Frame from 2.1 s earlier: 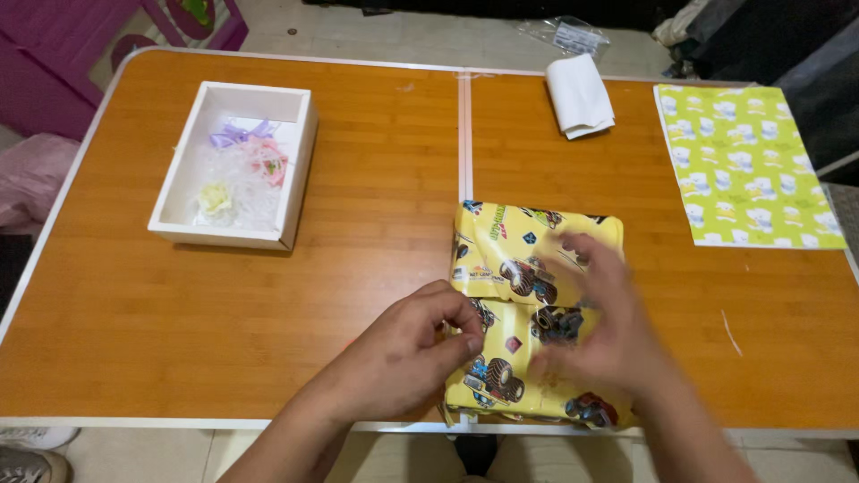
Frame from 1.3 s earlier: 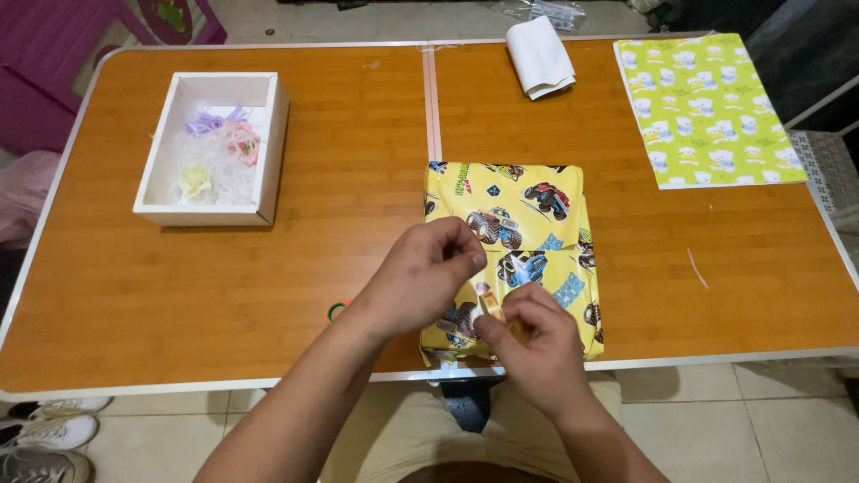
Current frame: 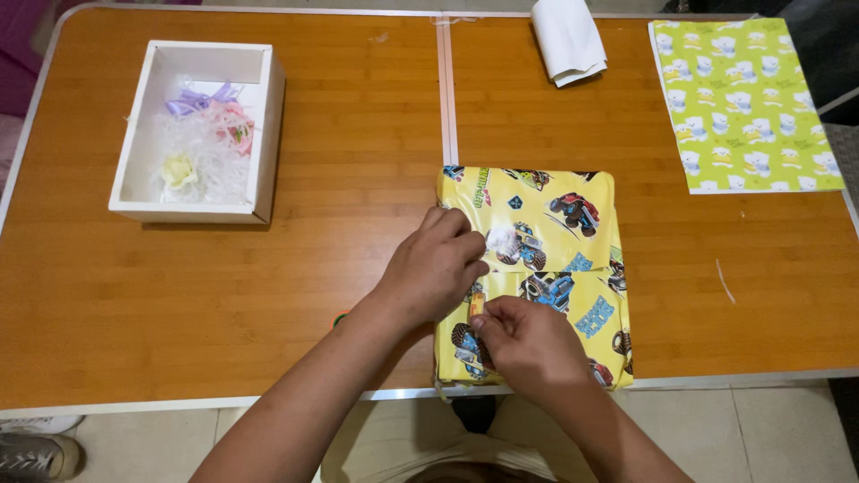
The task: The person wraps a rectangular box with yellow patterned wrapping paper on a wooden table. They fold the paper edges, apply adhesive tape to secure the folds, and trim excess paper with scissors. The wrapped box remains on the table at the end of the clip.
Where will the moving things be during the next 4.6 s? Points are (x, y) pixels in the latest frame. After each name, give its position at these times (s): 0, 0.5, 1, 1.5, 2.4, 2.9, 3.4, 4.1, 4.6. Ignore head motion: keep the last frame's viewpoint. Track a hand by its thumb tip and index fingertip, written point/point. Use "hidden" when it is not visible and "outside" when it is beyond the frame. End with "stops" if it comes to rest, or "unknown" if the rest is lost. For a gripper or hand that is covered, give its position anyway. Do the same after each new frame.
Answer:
small roll of clear tape: (478, 303) (488, 320) (488, 329) (494, 320) (498, 321) (514, 340) (546, 345) (567, 303) (586, 299)
orange-handled scissors: (349, 318) (349, 318) (378, 308) (372, 337) (435, 300) (365, 303) (375, 302) (389, 299) (389, 299)
left hand: (485, 273)/(477, 257) (488, 281)/(483, 248) (383, 351)/(352, 333) (356, 371)/(340, 353) (390, 311)/(390, 299) (344, 336)/(328, 324) (508, 300)/(511, 298) (578, 246)/(567, 246) (589, 249)/(581, 234)
right hand: (477, 321)/(483, 325) (484, 324)/(498, 349) (483, 338)/(487, 366) (500, 339)/(495, 341) (501, 335)/(492, 338) (519, 369)/(510, 352) (545, 373)/(539, 359) (580, 312)/(550, 307) (590, 315)/(570, 315)

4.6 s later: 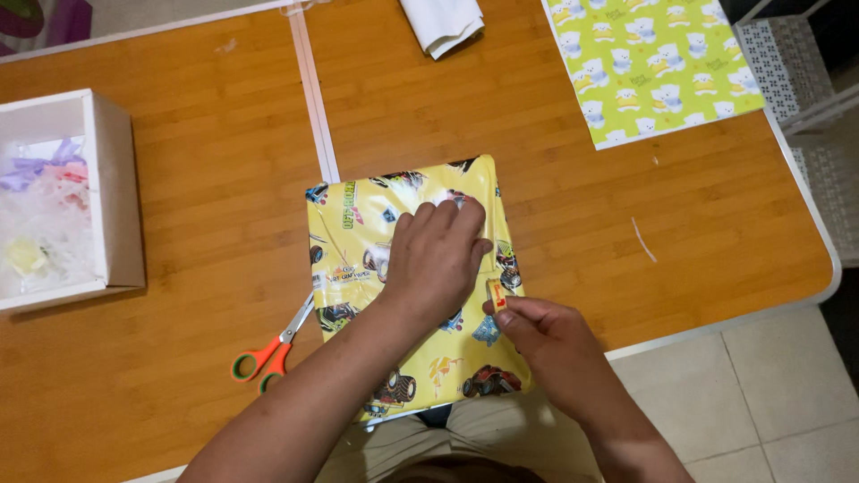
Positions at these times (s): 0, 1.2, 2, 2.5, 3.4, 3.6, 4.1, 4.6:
small roll of clear tape: (497, 297) (509, 322) (510, 309) (509, 314) (509, 314) (508, 317) (516, 329) (503, 398)
orange-handled scissors: (282, 342) hidden (275, 362) (392, 334) (430, 310) (415, 317) (350, 301) (243, 336)
left hand: (486, 245)/(474, 230) (323, 288)/(304, 288) (257, 402)/(237, 389) (355, 356)/(344, 332) (391, 324)/(390, 293) (374, 331)/(376, 298) (326, 330)/(303, 322) (275, 348)/(273, 354)
right hand: (501, 314)/(486, 315) (517, 315)/(505, 346) (522, 310)/(507, 334) (517, 322)/(502, 343) (518, 326)/(502, 343) (517, 328)/(502, 344) (518, 345)/(503, 348) (497, 431)/(486, 407)

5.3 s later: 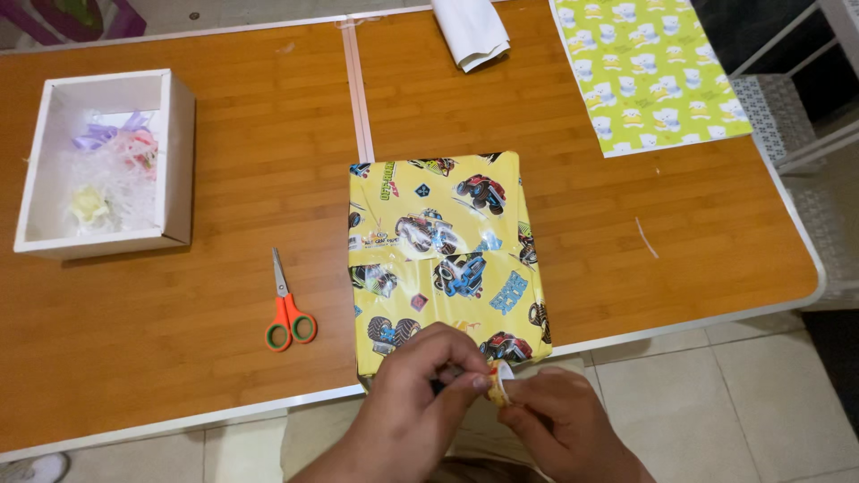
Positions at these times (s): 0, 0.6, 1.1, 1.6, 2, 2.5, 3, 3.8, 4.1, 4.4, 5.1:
box wrapped in yellow truck-patterned paper: (446, 263) (446, 263) (458, 264) (460, 153) (465, 174) (457, 218) (425, 229) (384, 263) stops
small roll of clear tape: (498, 382) (365, 419) (288, 388) (301, 121) (306, 152) (309, 247) (365, 166) (390, 128) (444, 108) (427, 107) (456, 180)
left hand: (478, 381)/(475, 379) (365, 400)/(366, 396) (285, 321)/(295, 321) (294, 40)/(298, 48) (280, 67)/(290, 69) (286, 161)/(304, 158) (348, 83)/(354, 85) (346, 40)/(360, 37) (281, 53)/(289, 57) (280, 88)/(298, 97) (297, 184)/(303, 197)
right hand: (501, 416)/(498, 401) (527, 391)/(568, 321) (548, 333)/(573, 249) (564, 81)/(549, 36) (535, 174)/(558, 117) (556, 284)/(678, 108) (633, 235)/(566, 124) (414, 150)/(434, 133) (440, 119)/(457, 123) (423, 107)/(438, 108) (465, 176)/(478, 174)

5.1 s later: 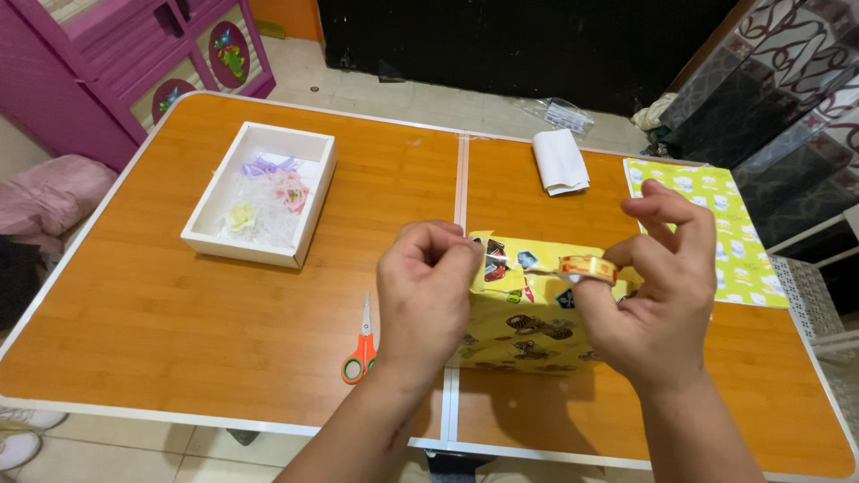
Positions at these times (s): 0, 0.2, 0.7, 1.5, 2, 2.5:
small roll of clear tape: (587, 271) (578, 281) (606, 305) (610, 267) (594, 242) (604, 245)
left hand: (470, 245)/(468, 255) (459, 254)/(457, 259) (469, 274)/(465, 270) (467, 271)/(460, 262) (620, 161)/(604, 163) (637, 119)/(627, 128)
right hand: (594, 270)/(605, 271) (594, 283)/(600, 278) (598, 307)/(611, 297) (622, 276)/(608, 267) (663, 212)/(591, 219) (585, 277)/(621, 213)

